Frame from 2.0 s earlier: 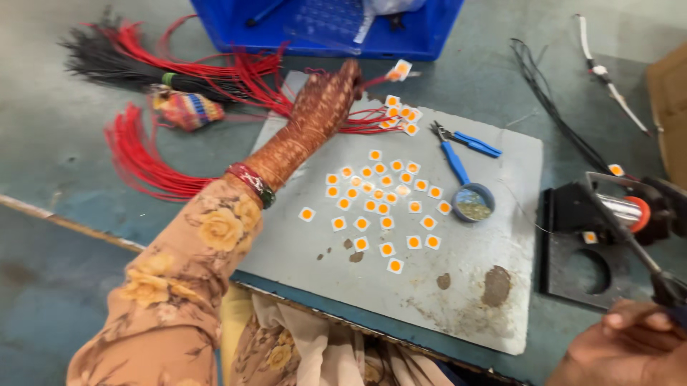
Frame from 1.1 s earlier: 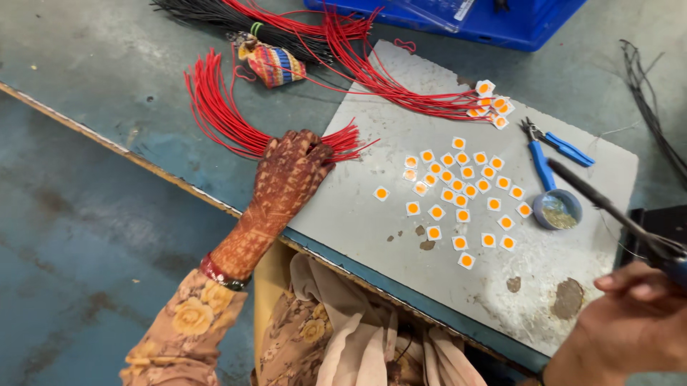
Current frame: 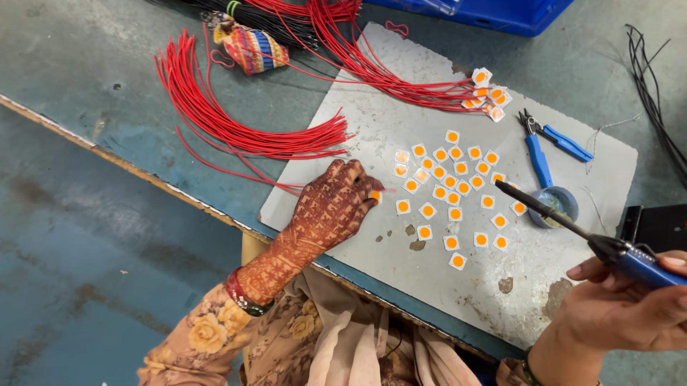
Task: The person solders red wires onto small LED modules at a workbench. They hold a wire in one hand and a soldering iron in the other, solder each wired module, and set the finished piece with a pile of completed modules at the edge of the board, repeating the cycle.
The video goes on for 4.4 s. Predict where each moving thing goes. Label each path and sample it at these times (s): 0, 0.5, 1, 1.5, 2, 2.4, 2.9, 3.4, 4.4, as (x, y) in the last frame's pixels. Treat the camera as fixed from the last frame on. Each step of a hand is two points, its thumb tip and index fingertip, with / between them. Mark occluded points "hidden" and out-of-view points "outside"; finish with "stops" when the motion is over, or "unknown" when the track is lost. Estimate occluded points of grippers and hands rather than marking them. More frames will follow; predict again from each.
blue soldering iron: (631, 262) (632, 259) (648, 267) (620, 269) (674, 274) (635, 294) (583, 318) (539, 323) (521, 325)
single red wire: (277, 184) (289, 178) (319, 182) (328, 218) (374, 232) (351, 230) (340, 245) (343, 249) (347, 250)
white and orange LED module: (457, 261) (457, 261) (457, 261) (457, 261) (472, 258) (441, 270) stops
left hand: (372, 203)/(378, 187) (377, 215)/(378, 189) (408, 221)/(410, 197) (407, 254)/(414, 239) (465, 275)/(469, 250) (433, 280)/(446, 252) (415, 289)/(420, 278) (418, 288)/(420, 279) (423, 286)/(418, 282)
right hand: outside/(651, 270) (684, 302)/(632, 272) outside/(621, 296) (682, 315)/(638, 274) outside/(653, 284) outside/(646, 291) (655, 360)/(620, 328) (585, 380)/(567, 319) (558, 379)/(536, 318)

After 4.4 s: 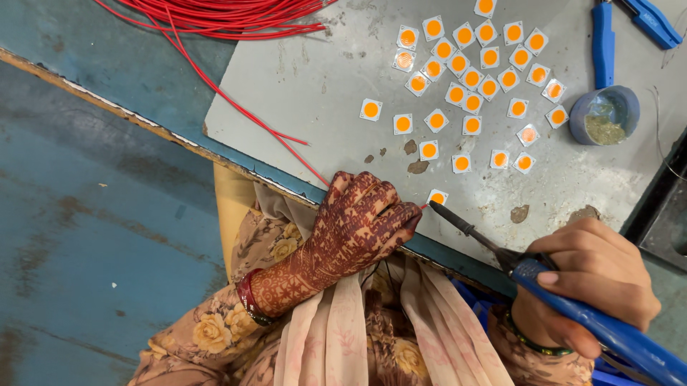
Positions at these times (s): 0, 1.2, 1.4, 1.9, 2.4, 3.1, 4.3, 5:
blue soldering iron: (539, 279) (559, 304) (598, 288) (641, 250) (632, 237) (635, 242) (638, 214) (635, 215)
single red wire: (317, 174) (317, 173) (318, 174) (313, 174) (299, 178) (297, 171) (390, 160) (407, 172)
single red wire: (179, 45) (179, 45) (179, 45) (179, 45) (162, 48) (152, 46) (169, 90) (185, 87)
white and orange LED module: (437, 198) (437, 198) (437, 198) (451, 208) (455, 212) (455, 212) (455, 212) (533, 282)
left hand: (412, 219)/(406, 215) (416, 225)/(413, 206) (416, 227)/(413, 206) (419, 228)/(419, 207) (269, 159)/(269, 144) (278, 145)/(271, 143) (335, 93)/(318, 40) (296, 133)/(307, 115)
right hand: (584, 357)/(558, 268) (589, 367)/(575, 298) (649, 351)/(616, 295) (678, 283)/(675, 259) (653, 246)/(671, 253) outside outside/(674, 222) outside/(667, 220)

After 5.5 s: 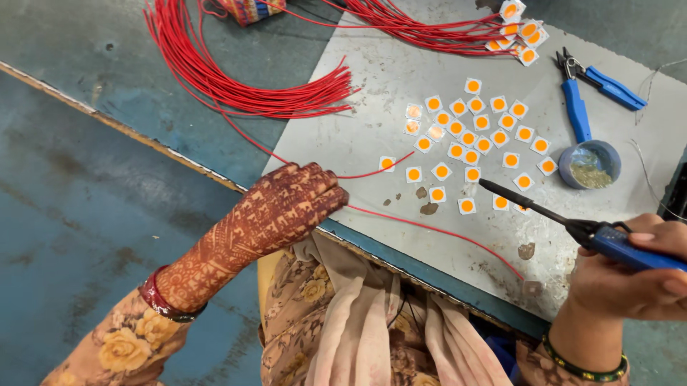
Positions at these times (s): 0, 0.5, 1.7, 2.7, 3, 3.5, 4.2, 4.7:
blue soldering iron: (614, 242) (615, 239) (575, 250) (523, 230) (519, 230) (486, 242) (612, 244) (655, 234)
single red wire: (274, 155) (277, 160) (294, 174) (290, 172) (290, 174) (283, 173) (274, 176) (288, 171)
white and orange LED module: (437, 194) (437, 194) (437, 194) (437, 194) (437, 194) (437, 194) (437, 194) (457, 217)
left hand: (322, 211)/(338, 195) (404, 160)/(399, 139) (410, 203)/(416, 188) (413, 204)/(416, 188) (411, 206)/(416, 189) (409, 205)/(413, 189) (413, 202)/(411, 193) (428, 222)/(434, 208)
right hand: (685, 282)/(649, 251) outside/(665, 244) (640, 290)/(633, 249) (534, 254)/(543, 213) (523, 252)/(538, 214) (455, 250)/(481, 221) (686, 287)/(665, 253) (685, 255)/(664, 248)

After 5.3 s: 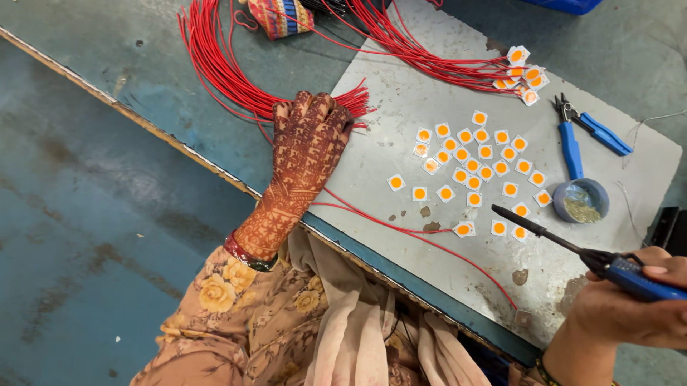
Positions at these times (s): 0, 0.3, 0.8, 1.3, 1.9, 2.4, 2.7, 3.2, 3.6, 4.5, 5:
blue soldering iron: (627, 274) (627, 271) (636, 273) (595, 255) (543, 237) (547, 231) (545, 228) (531, 218) (498, 204) (494, 203) (489, 202)
single red wire: hidden hidden (258, 116) (308, 155) (304, 171) (303, 177) (295, 180) (306, 170) stops
left hand: (349, 133)/(345, 117) (344, 127)/(340, 116) (348, 125)/(344, 112) (396, 191)/(405, 168) (402, 215)/(396, 207) (398, 197)/(395, 186) (386, 195)/(383, 186) (398, 188)/(392, 180) stops
right hand: outside/(640, 286) outside/(654, 278) (685, 293)/(685, 265) (659, 299)/(642, 250) (576, 266)/(585, 225) (594, 260)/(588, 222) (594, 256)/(589, 219) (571, 237)/(568, 208) (510, 209)/(516, 193) (504, 208)/(513, 189) (498, 209)/(508, 188)

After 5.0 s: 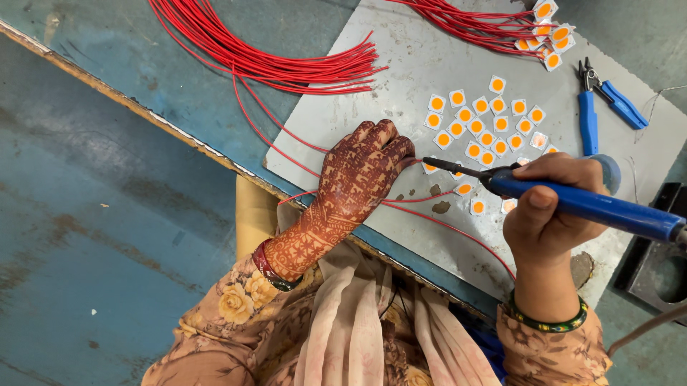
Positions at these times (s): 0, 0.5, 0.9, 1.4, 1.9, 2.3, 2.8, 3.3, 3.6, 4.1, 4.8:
blue soldering iron: (518, 187) (505, 181) (528, 186) (554, 200) (521, 192) (515, 192) (516, 195) (508, 198) (538, 197) (516, 201) (513, 205)
left hand: (411, 163)/(405, 152) (406, 163)/(407, 152) (402, 164)/(407, 152) (404, 167)/(405, 157) (410, 179)/(408, 168) (410, 181)/(408, 167) (403, 179)/(410, 167) (400, 182)/(411, 167) (400, 183)/(412, 167) (402, 182)/(410, 168) (406, 177)/(409, 167)
right hand: (534, 197)/(536, 170) (509, 183)/(516, 169) (544, 195)/(557, 168) (601, 217)/(585, 193) (544, 194)/(539, 179) (533, 191)/(527, 182) (533, 204)/(541, 178) (518, 196)/(522, 184) (568, 206)/(563, 183) (533, 207)/(536, 185) (531, 213)/(548, 188)

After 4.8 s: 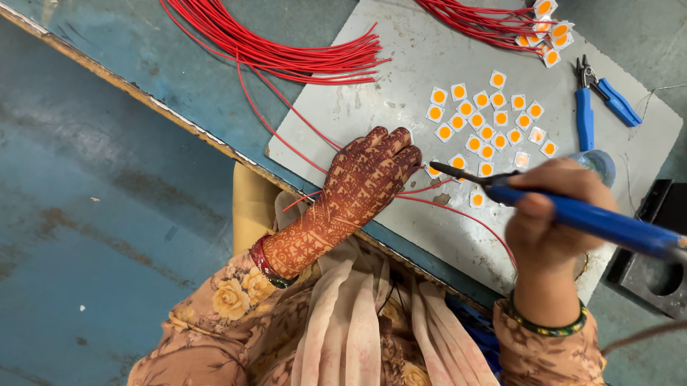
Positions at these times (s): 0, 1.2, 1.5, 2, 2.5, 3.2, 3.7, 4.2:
blue soldering iron: (515, 195) (682, 256) outside outside outside outside outside outside
single red wire: (406, 197) (406, 197) (406, 197) (380, 195) (372, 197) hidden hidden hidden
single red wire: (319, 168) (319, 168) (319, 168) (398, 203) (391, 194) hidden hidden hidden
single red wire: (320, 134) (345, 139) (342, 146) (406, 193) (396, 195) hidden hidden hidden
white and orange LED module: (523, 281) (523, 281) (523, 281) (521, 285) (531, 289) outside hidden hidden
white and orange LED module: (462, 179) (462, 179) (462, 179) (537, 262) (528, 254) outside (577, 7) hidden
white and orange LED module: (433, 169) (483, 184) (469, 201) (509, 227) (545, 250) outside outside (625, 15)
left hand: (408, 170)/(411, 160) (426, 191)/(430, 165) (417, 193)/(414, 179) (484, 255)/(490, 239) (454, 238)/(456, 229) outside outside (534, 27)/(545, 26)
right hand: (533, 202)/(549, 179) outside/(686, 261) outside outside outside outside outside outside

